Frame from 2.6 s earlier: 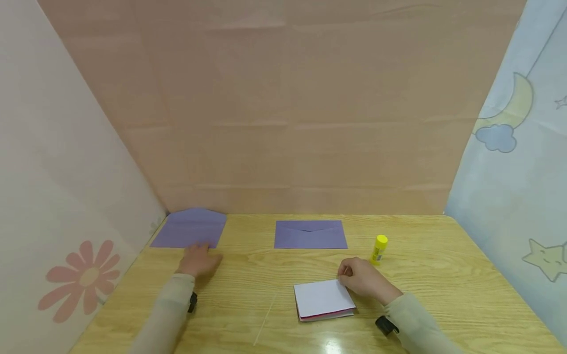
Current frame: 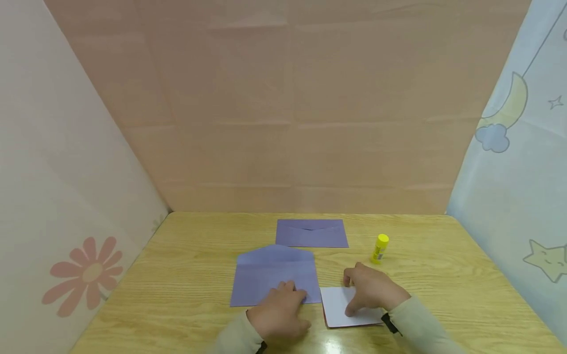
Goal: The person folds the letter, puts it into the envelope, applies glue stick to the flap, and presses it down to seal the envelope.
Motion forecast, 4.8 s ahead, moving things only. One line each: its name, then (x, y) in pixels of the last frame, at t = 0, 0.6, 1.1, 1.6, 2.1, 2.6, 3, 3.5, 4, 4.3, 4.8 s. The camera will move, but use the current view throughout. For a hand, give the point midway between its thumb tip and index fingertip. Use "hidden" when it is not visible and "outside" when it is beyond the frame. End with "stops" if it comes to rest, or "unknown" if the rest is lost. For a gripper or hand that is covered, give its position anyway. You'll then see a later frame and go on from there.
folded white letter: (347, 307) (351, 306) (346, 308) (327, 251) (317, 243) (319, 239) (314, 254) (311, 262) (307, 263) (314, 250) (322, 234)
purple envelope: (276, 277) (278, 278) (279, 279) (287, 280) (299, 285) (305, 287) (306, 288) (307, 288) (309, 288) (314, 273) (309, 254)
left hand: (308, 318) (270, 288) (272, 289) (278, 290) (289, 292) (294, 293) (296, 293) (297, 292) (298, 289) (289, 265) (288, 263)
right hand: (352, 306) (362, 304) (360, 296) (348, 260) (337, 248) (339, 244) (333, 255) (327, 263) (322, 272) (331, 263) (337, 254)

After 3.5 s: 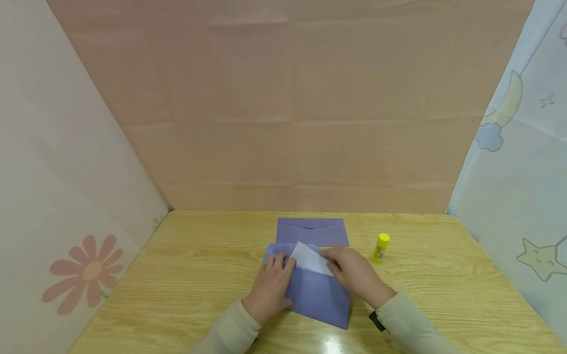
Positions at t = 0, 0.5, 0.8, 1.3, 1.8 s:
folded white letter: (312, 261) (308, 262) (315, 249) (323, 233) (323, 239)
purple envelope: (307, 287) (309, 287) (314, 272) (310, 253) (306, 250)
left hand: (298, 291) (299, 288) (290, 264) (289, 262) (284, 263)
right hand: (328, 262) (323, 271) (332, 262) (338, 253) (336, 251)

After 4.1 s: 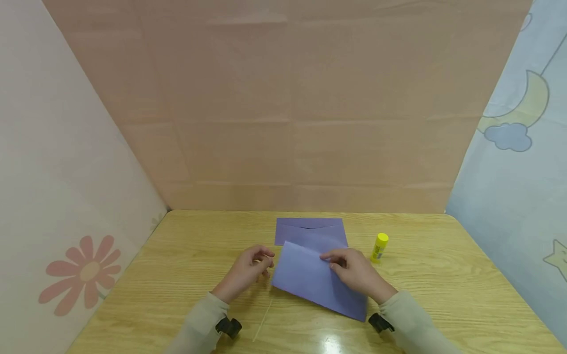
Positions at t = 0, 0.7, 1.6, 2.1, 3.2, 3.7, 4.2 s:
yellow glue stick: (379, 250) (379, 250) (379, 250) (379, 250) (375, 249) (336, 257) (311, 273)
yellow glue stick cap: (382, 238) (382, 238) (382, 238) (382, 238) (377, 237) (328, 241) (301, 255)
left hand: (276, 261) (294, 303) (291, 302) (290, 299) (296, 292) (313, 268) (310, 258)
right hand: (330, 265) (323, 276) (338, 257) (380, 233) (381, 253) (338, 262) (311, 280)

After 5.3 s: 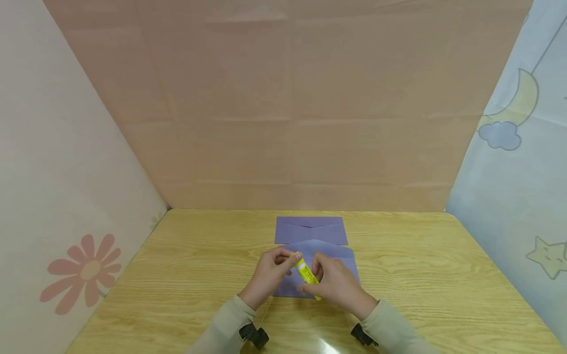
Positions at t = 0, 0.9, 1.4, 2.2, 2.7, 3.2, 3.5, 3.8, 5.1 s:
yellow glue stick: (309, 277) (306, 275) (310, 272) (303, 251) (282, 247) (279, 250) (287, 252) (298, 256) (348, 257)
yellow glue stick cap: (299, 261) (292, 261) (278, 254) (263, 261) (255, 265) stops
left hand: (304, 259) (296, 259) (285, 257) (267, 271) (294, 306) (292, 307) stops
right hand: (312, 286) (308, 286) (312, 282) (305, 259) (282, 254) (279, 257) (287, 259) (298, 262) (350, 262)

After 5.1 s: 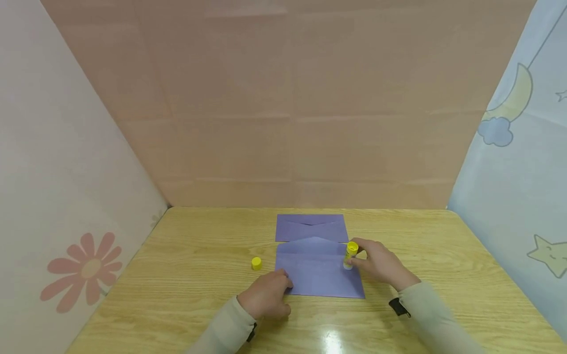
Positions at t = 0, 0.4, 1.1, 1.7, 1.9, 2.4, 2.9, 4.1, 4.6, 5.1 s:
yellow glue stick: (350, 255) (360, 253) (361, 240) (358, 239) (354, 240) (340, 248) (318, 266) (313, 266) (310, 266) (317, 265)
yellow glue stick cap: (256, 263) (256, 263) (256, 263) (257, 262) (256, 262) (261, 256) (290, 254) (301, 256) (301, 257) (313, 251)
left hand: (291, 305) (291, 305) (294, 298) (262, 267) (260, 267) (268, 262) (292, 256) (304, 259) (306, 261) (313, 264)
right hand: (352, 259) (363, 256) (371, 249) (363, 238) (359, 240) (343, 249) (321, 267) (316, 273) (313, 272) (317, 266)

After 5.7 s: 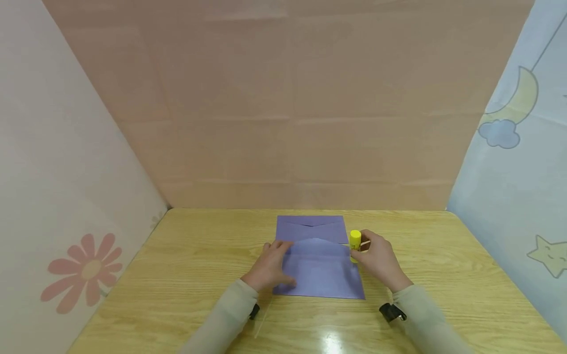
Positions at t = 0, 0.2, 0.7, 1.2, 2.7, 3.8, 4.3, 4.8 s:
yellow glue stick: (354, 247) (364, 243) (371, 244) stops
yellow glue stick cap: (355, 236) (365, 232) (374, 235) stops
left hand: (299, 267) (296, 267) (295, 268) (294, 268) (298, 279) (302, 278) (313, 282) (311, 277)
right hand: (359, 248) (369, 245) (376, 246) (379, 276) (348, 275) (347, 274) (339, 281) (337, 278)

